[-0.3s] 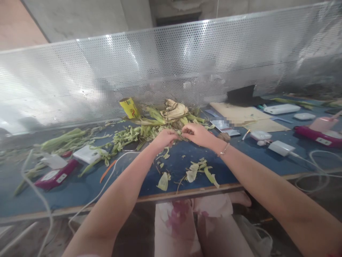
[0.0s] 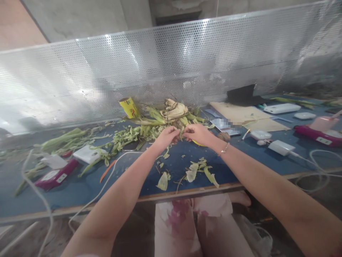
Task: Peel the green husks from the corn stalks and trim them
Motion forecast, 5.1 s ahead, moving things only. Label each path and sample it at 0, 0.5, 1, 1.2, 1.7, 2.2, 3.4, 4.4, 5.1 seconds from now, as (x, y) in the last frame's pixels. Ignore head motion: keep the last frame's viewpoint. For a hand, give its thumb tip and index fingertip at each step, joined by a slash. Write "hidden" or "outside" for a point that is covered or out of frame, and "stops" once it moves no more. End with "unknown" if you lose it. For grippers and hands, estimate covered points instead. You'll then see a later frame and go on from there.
left hand: (182, 131)/(178, 135) (180, 136)/(180, 135) (177, 137)/(178, 137) (176, 136)/(177, 135) (178, 129)/(178, 133) (186, 134)/(180, 132) (178, 138)/(174, 133) (178, 137)/(176, 133) (184, 135)/(179, 130)

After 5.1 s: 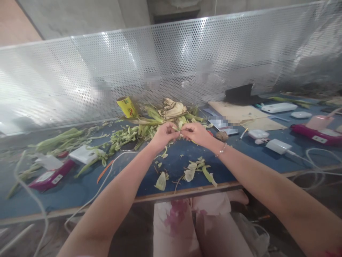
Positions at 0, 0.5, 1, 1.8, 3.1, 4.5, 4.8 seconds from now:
green corn husk strip: (180, 131) (178, 134) (174, 137) (178, 137) (180, 135) stops
left hand: (182, 134)/(177, 129) (177, 139)/(176, 131) (174, 140)/(175, 132) (181, 132)/(177, 130) (180, 140)/(179, 139) (180, 131)/(176, 137) (179, 129)/(175, 136)
right hand: (182, 132)/(183, 137) (180, 137)/(182, 140) (183, 128)/(184, 125) (179, 137)/(186, 141) (184, 137)/(188, 141) (181, 136)/(184, 138) (180, 136)/(184, 140)

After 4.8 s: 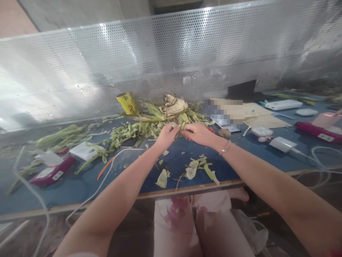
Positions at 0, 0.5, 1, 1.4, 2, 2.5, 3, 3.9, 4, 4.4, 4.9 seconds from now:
left hand: (180, 126)/(176, 133) (179, 123)/(175, 132) (181, 123)/(176, 132) (180, 123)/(178, 131) (182, 125)/(176, 133) (176, 118)/(177, 128) (179, 123)/(176, 127) (178, 120)/(174, 126) (179, 121)/(175, 126) (183, 129)/(178, 136) (181, 130)/(177, 134)
right hand: (182, 133)/(186, 137) (182, 132)/(183, 137) (182, 132)/(183, 138) (184, 131)/(185, 137) (185, 131)/(183, 124) (181, 134)/(189, 136) (182, 131)/(185, 136) (182, 131)/(184, 134) (182, 130)/(184, 133) (185, 131)/(187, 134) (185, 133)/(194, 141)

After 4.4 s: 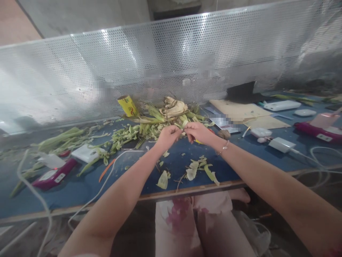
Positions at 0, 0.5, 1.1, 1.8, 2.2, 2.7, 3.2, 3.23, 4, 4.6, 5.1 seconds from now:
green corn husk strip: (183, 131) (183, 132) (184, 131) (183, 131) (183, 130) (184, 135) (180, 132) (180, 131) (149, 118) (155, 120) (168, 125)
left hand: (183, 130)/(178, 137) (182, 132)/(178, 136) (182, 134)/(178, 137) (179, 136)/(182, 131) (185, 134)/(181, 131) (185, 130)/(181, 131) (181, 128)/(179, 127) (181, 128)/(178, 127) (151, 115)/(147, 117) (153, 114)/(155, 122) (168, 124)/(173, 125)
right hand: (185, 132)/(187, 135) (185, 135)/(194, 143) (185, 137)/(197, 143) (184, 133)/(191, 137) (183, 128)/(188, 133) (184, 127)/(188, 131) (184, 122)/(185, 128) (185, 122)/(185, 127) (191, 138)/(190, 133) (190, 139)/(190, 131) (184, 128)/(184, 123)

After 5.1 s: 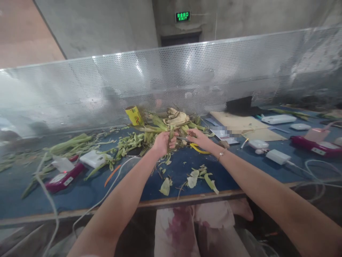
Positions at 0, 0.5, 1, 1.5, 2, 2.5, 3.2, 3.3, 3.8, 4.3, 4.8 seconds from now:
green corn husk strip: (172, 134) (186, 139) (189, 137) (188, 147) (162, 127) (161, 129) (159, 123) (162, 121) (170, 125) (165, 126) (161, 123)
scissors with yellow and red handles: (194, 144) (194, 144) (194, 144) (194, 144) (194, 144) (193, 143) (186, 139) (184, 138) (184, 134) (189, 130) (185, 137)
left hand: (172, 134)/(176, 135) (188, 141)/(184, 147) (184, 144)/(181, 152) (185, 140)/(185, 146) (169, 130)/(163, 129) (164, 130)/(161, 131) (155, 125)/(154, 127) (157, 126)/(156, 127) (172, 129)/(168, 130) (166, 128)/(164, 129) (160, 125)/(160, 129)
right hand: (186, 138)/(186, 133) (184, 136)/(185, 139) (197, 124)/(197, 130) (186, 136)/(188, 140) (197, 145)/(196, 141) (198, 147)/(200, 146) (184, 144)/(188, 140) (182, 145)/(187, 141) (180, 139)/(185, 141) (183, 134)/(185, 139) (181, 144)/(187, 143)

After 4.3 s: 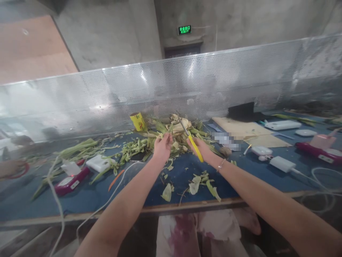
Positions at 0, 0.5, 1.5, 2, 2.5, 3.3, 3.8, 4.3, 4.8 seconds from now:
green corn husk strip: (168, 131) (164, 129) (159, 131) stops
scissors with yellow and red handles: (189, 136) (185, 143) (195, 139) (193, 145) stops
left hand: (169, 133)/(167, 135) (163, 130)/(163, 134) (164, 135)/(161, 134) (164, 134)/(159, 131) (167, 136)/(161, 132) (166, 135)/(160, 132) (164, 134)/(159, 132) (167, 135)/(162, 132) (168, 135)/(162, 132)
right hand: (185, 140)/(187, 144) (183, 150)/(189, 148) (194, 146)/(197, 139) (194, 151)/(196, 148) (193, 151)/(194, 149) (194, 150)/(197, 150) (196, 150)/(196, 146) (196, 150)/(199, 150) (197, 149)/(199, 150)

